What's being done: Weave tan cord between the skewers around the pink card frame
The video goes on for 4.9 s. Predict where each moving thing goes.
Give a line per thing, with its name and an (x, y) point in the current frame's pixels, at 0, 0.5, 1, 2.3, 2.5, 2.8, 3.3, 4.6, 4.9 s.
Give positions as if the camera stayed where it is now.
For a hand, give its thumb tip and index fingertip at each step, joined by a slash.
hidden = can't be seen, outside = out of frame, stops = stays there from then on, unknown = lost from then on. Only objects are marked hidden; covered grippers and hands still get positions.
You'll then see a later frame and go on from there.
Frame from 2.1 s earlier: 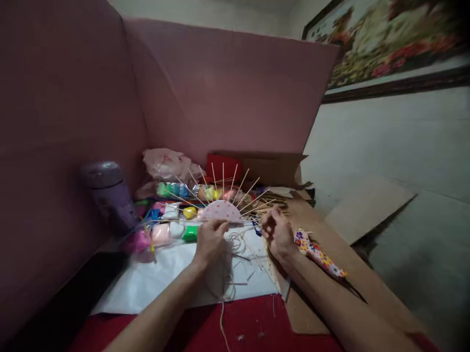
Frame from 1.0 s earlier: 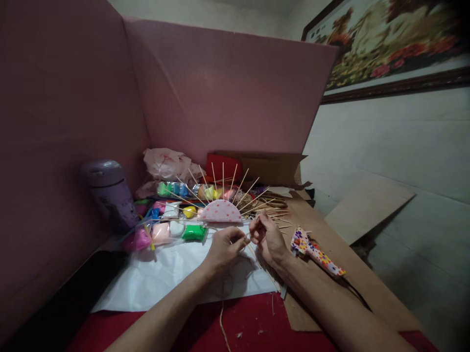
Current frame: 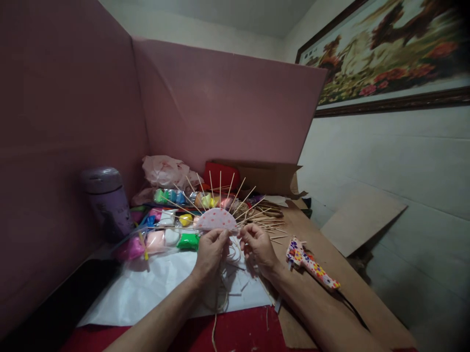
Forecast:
left hand: (229, 230)/(232, 238) (236, 235)/(238, 245) (235, 233)/(234, 242) (236, 237)/(234, 247) stops
right hand: (242, 228)/(243, 235) (243, 228)/(242, 246) (240, 230)/(238, 242) (238, 234)/(242, 248) stops

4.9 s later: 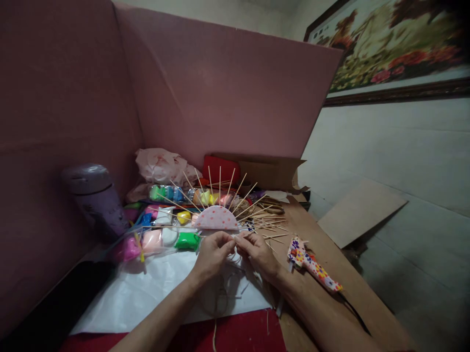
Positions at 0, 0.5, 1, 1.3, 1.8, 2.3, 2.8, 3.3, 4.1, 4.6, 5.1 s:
left hand: (238, 241)/(235, 248) (237, 241)/(236, 249) (227, 228)/(223, 249) (217, 227)/(211, 245) (236, 240)/(243, 237) (235, 242)/(238, 245) (235, 240)/(237, 247) (238, 239)/(236, 248) (237, 238)/(233, 246) (237, 239)/(235, 247) (239, 241)/(236, 252)
right hand: (236, 237)/(240, 248) (238, 238)/(242, 247) (264, 221)/(266, 229) (269, 220)/(270, 227) (240, 237)/(241, 245) (241, 233)/(241, 248) (240, 234)/(242, 248) (239, 236)/(241, 248) (239, 236)/(242, 244) (241, 231)/(243, 241) (240, 236)/(241, 242)

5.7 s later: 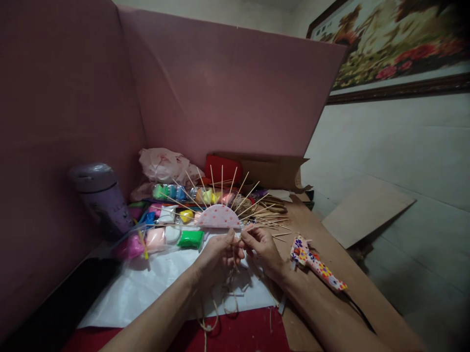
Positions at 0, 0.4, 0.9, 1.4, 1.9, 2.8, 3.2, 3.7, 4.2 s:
left hand: (234, 231)/(245, 246) (244, 242)/(239, 241) (237, 233)/(237, 245) (238, 235)/(240, 250) (238, 235)/(239, 250) (238, 235)/(238, 253) (236, 233)/(239, 250) (241, 237)/(241, 250) (242, 241)/(243, 250)

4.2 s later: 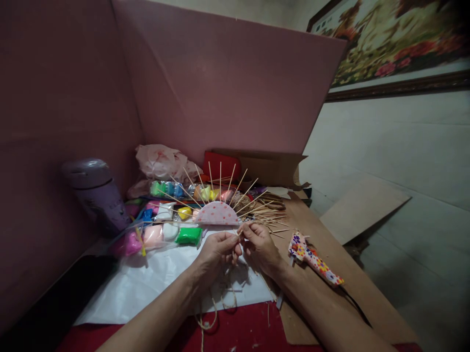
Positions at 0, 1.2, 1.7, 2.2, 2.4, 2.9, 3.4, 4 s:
pink semicircular card frame with skewers: (217, 212) (217, 212) (221, 204) (216, 166) (214, 161) (200, 161) (200, 164) (200, 165)
tan cord: (225, 275) (227, 271) (230, 265) (227, 255) (227, 251) (223, 256) stops
left hand: (240, 237)/(241, 246) (221, 221)/(218, 221) (225, 209)/(223, 211) (222, 172)/(216, 172) (220, 168)/(215, 168) (202, 166)/(201, 166) stops
right hand: (244, 225)/(240, 232) (251, 219)/(250, 220) (256, 213)/(249, 220) (271, 201)/(265, 203) (271, 199)/(266, 201) (273, 199)/(271, 200) (279, 199)/(278, 203) (282, 199)/(280, 202)

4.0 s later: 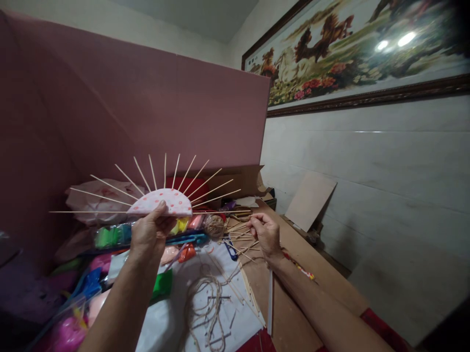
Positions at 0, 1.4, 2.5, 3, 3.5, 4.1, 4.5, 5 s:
pink semicircular card frame with skewers: (162, 201) (166, 203) (171, 202) (175, 204) (181, 207) (189, 209) stops
left hand: (167, 205)/(165, 205) (171, 205)/(168, 205) (176, 206)/(174, 206) (178, 209)/(177, 208) (184, 212)/(183, 211) (190, 214)/(189, 211) stops
right hand: (252, 216)/(251, 219) (251, 217)/(250, 217) (252, 215)/(254, 210) (255, 211)/(256, 213) (246, 217)/(247, 219) (245, 224)/(247, 204) stops

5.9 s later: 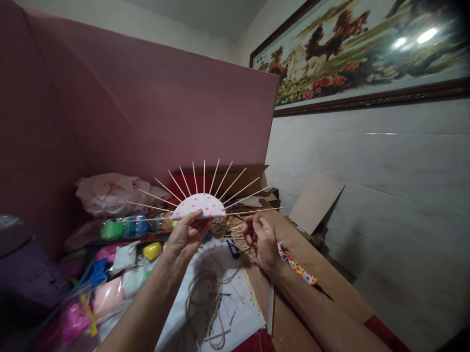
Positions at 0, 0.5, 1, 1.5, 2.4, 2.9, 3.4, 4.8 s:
pink semicircular card frame with skewers: (200, 205) (215, 212) (216, 212) (216, 210) (219, 206) (221, 210) (218, 207) (223, 210)
tan cord: (208, 296) (209, 300) (209, 302) (210, 300) (215, 294) (214, 293) (215, 294) (227, 297)
left hand: (201, 214)/(198, 210) (216, 219)/(214, 214) (217, 220)/(215, 214) (218, 218)/(222, 215) (216, 210)/(219, 211) (220, 214)/(223, 215) (220, 212)/(220, 215) (226, 219)/(228, 218)
right hand: (255, 215)/(248, 221) (252, 221)/(245, 224) (244, 224)/(243, 229) (236, 230)/(231, 236) (252, 231)/(255, 225) (249, 231)/(247, 226) (249, 228)/(246, 225) (251, 222)/(247, 226)

